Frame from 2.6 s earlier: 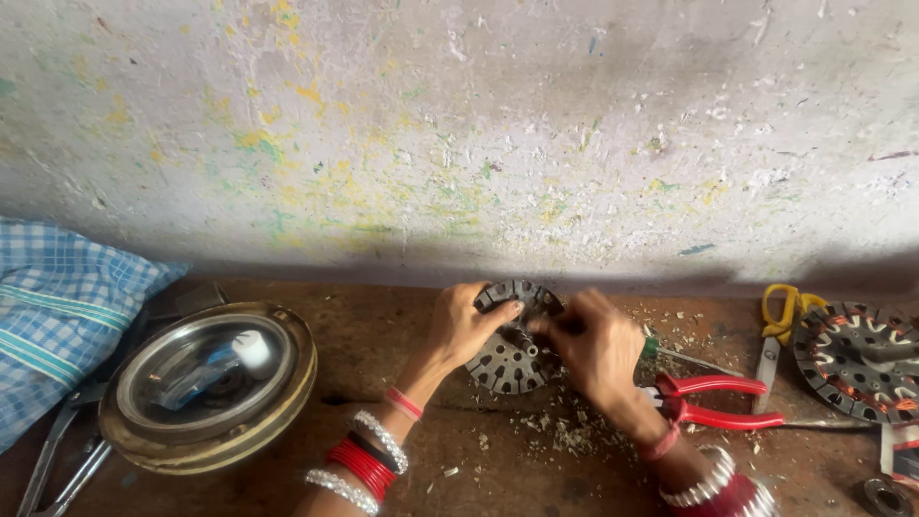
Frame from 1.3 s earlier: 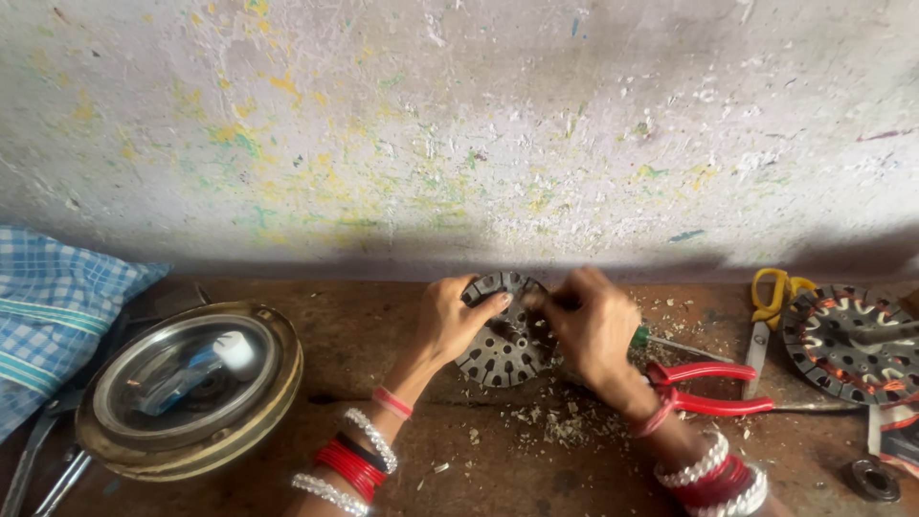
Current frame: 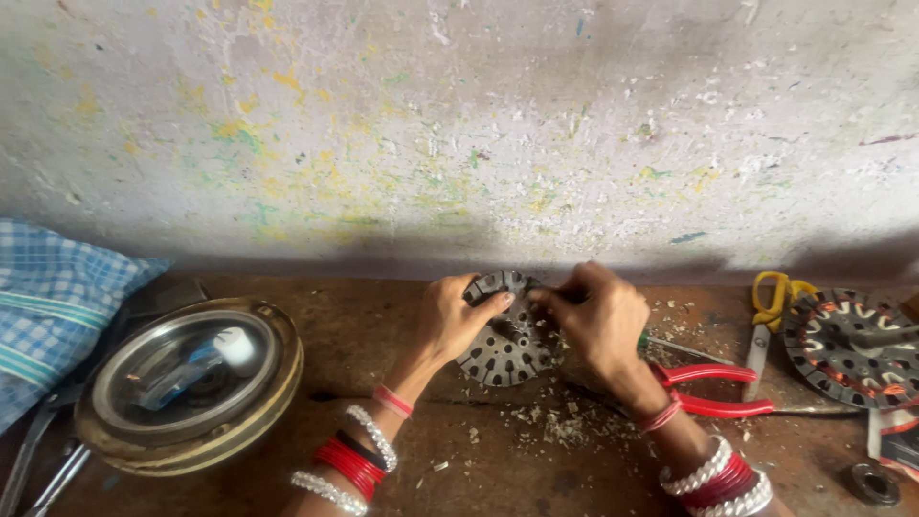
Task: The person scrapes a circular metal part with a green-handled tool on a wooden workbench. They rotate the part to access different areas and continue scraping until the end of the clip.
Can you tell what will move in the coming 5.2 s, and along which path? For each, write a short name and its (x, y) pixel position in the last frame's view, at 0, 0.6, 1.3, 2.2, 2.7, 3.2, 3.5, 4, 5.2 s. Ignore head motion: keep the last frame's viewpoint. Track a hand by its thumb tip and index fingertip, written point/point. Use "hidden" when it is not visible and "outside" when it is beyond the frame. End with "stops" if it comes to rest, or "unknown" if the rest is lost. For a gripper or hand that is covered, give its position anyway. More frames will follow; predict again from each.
folded green sandpaper: (557, 296) (562, 293) (548, 315) (552, 297) (550, 290) (545, 301) (547, 296) (539, 315) (540, 303)
left hand: (510, 297)/(485, 283) (500, 283)/(490, 310) (500, 284)/(489, 308) (500, 284)/(496, 305) stops

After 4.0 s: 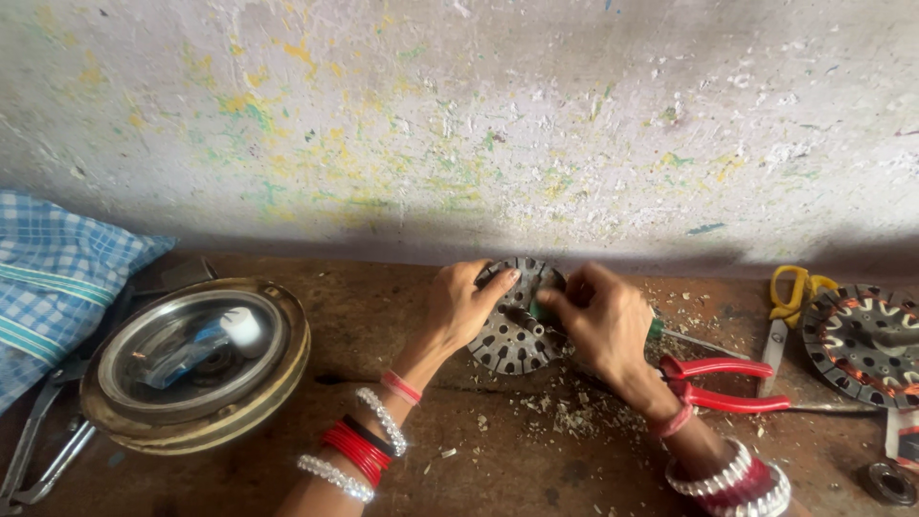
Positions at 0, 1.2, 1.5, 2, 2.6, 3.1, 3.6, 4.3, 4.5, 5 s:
folded green sandpaper: (550, 306) (551, 294) (551, 300) (556, 286) (562, 293) (569, 282) (561, 286) (576, 283) (567, 288) (552, 288)
left hand: (512, 271)/(508, 286) (514, 271)/(505, 291) (513, 270)/(503, 294) (510, 275)/(504, 288) (517, 284)/(506, 290) (532, 293)/(512, 281) (506, 275)/(506, 289) (516, 279)/(502, 297) (507, 266)/(507, 272) (508, 268)/(510, 279)
right hand: (545, 285)/(570, 292) (549, 277)/(575, 285) (545, 288)/(568, 291) (553, 277)/(579, 288) (558, 273)/(581, 281) (559, 279)/(586, 289) (551, 279)/(577, 287) (572, 281)/(588, 285) (569, 287)/(580, 286) (548, 287)/(571, 285)

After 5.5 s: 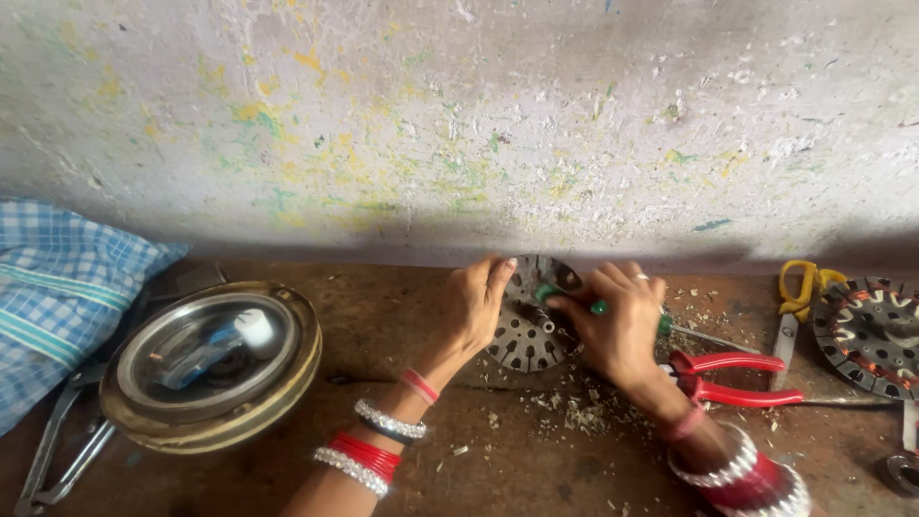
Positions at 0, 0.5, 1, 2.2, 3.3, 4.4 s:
folded green sandpaper: (566, 297) (560, 290) (541, 281) (535, 283) (559, 299) (617, 256)
left hand: (509, 255)/(516, 273) (501, 257)/(506, 287) (506, 260)/(508, 288) (507, 256)/(504, 291) (502, 255)/(494, 291) (500, 254)/(488, 291)
right hand: (545, 293)/(575, 291) (539, 289)/(574, 289) (527, 285)/(557, 284) (522, 298)/(557, 293) (541, 295)/(567, 293) (610, 243)/(626, 261)

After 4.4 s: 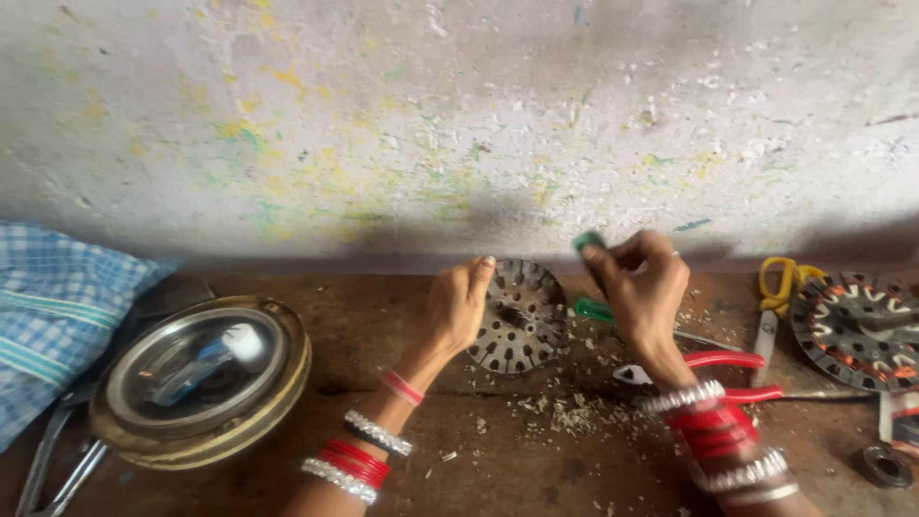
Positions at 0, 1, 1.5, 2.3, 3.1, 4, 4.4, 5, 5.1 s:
folded green sandpaper: (597, 260) (534, 303) (574, 280) (608, 285) (538, 293) (537, 266) (529, 307) (531, 301) (546, 280)
left hand: (484, 261)/(474, 298) (483, 260)/(477, 298) (491, 276)/(479, 258) (491, 278)/(487, 290) (484, 274)/(488, 297) (479, 267)/(476, 300) (486, 264)/(481, 300) stops
right hand: (590, 247)/(607, 265) (536, 288)/(548, 296) (576, 260)/(577, 263) (611, 275)/(596, 251) (533, 294)/(538, 281) (518, 276)/(541, 277) (516, 292)/(539, 290) (526, 286)/(541, 291) (524, 293)/(551, 297)

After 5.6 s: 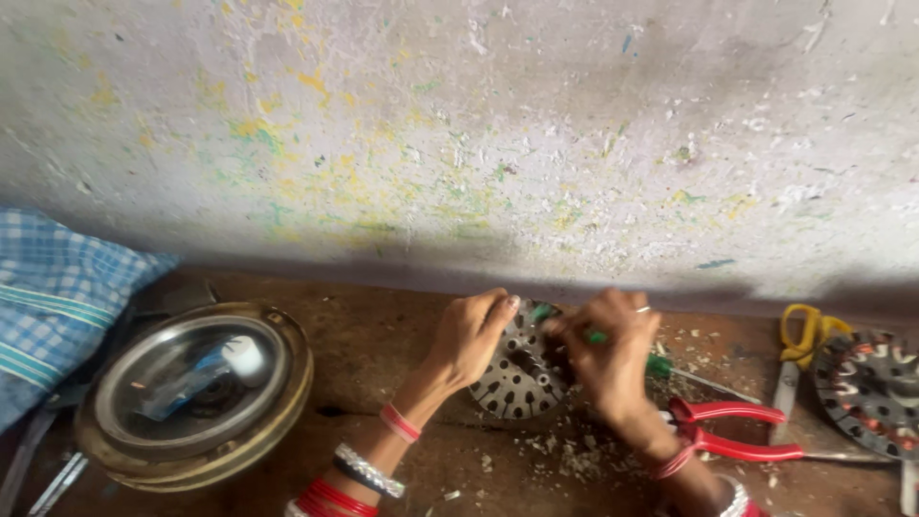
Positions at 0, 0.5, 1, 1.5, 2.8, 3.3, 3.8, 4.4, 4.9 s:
folded green sandpaper: (566, 323) (546, 336) (542, 345) (551, 328) (565, 316) (556, 334) (549, 349) (644, 302) (608, 304)
left hand: (508, 297)/(502, 331) (503, 299)/(500, 329) (500, 294)/(495, 329) (502, 297)/(496, 330) (496, 295)/(485, 333) (497, 295)/(485, 332) (495, 297)/(484, 331) (526, 325)/(492, 285) (496, 334)/(488, 332)
right hand: (541, 315)/(557, 327) (541, 320)/(556, 326) (533, 328)/(555, 331) (537, 313)/(556, 329) (553, 314)/(568, 331) (545, 310)/(557, 329) (546, 332)/(567, 337) (644, 278)/(651, 295) (608, 310)/(636, 270)

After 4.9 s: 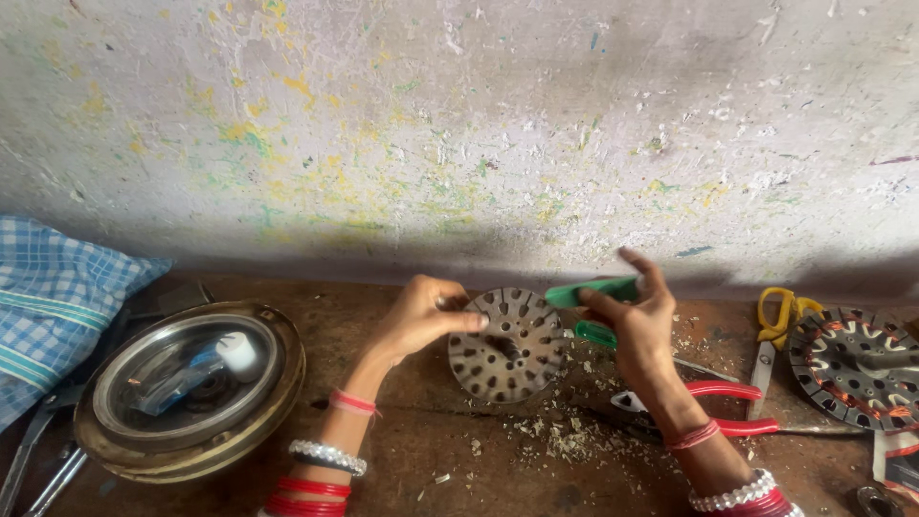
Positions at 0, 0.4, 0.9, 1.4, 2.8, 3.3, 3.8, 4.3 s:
folded green sandpaper: (592, 293) (560, 307) (553, 303) (531, 325) (548, 311) (547, 322) (541, 325) (543, 301)
left hand: (483, 324)/(475, 323) (492, 311)/(481, 277) (491, 298)/(490, 312) (490, 294)/(489, 308) (495, 294)/(490, 320) (518, 314)/(478, 284) (513, 320)/(477, 293) (500, 300)/(482, 290)
right hand: (591, 299)/(618, 260) (567, 302)/(576, 306) (555, 305)/(561, 292) (528, 321)/(544, 316) (563, 309)/(558, 302) (550, 316)/(565, 312) (529, 345)/(531, 311) (533, 324)/(526, 307)

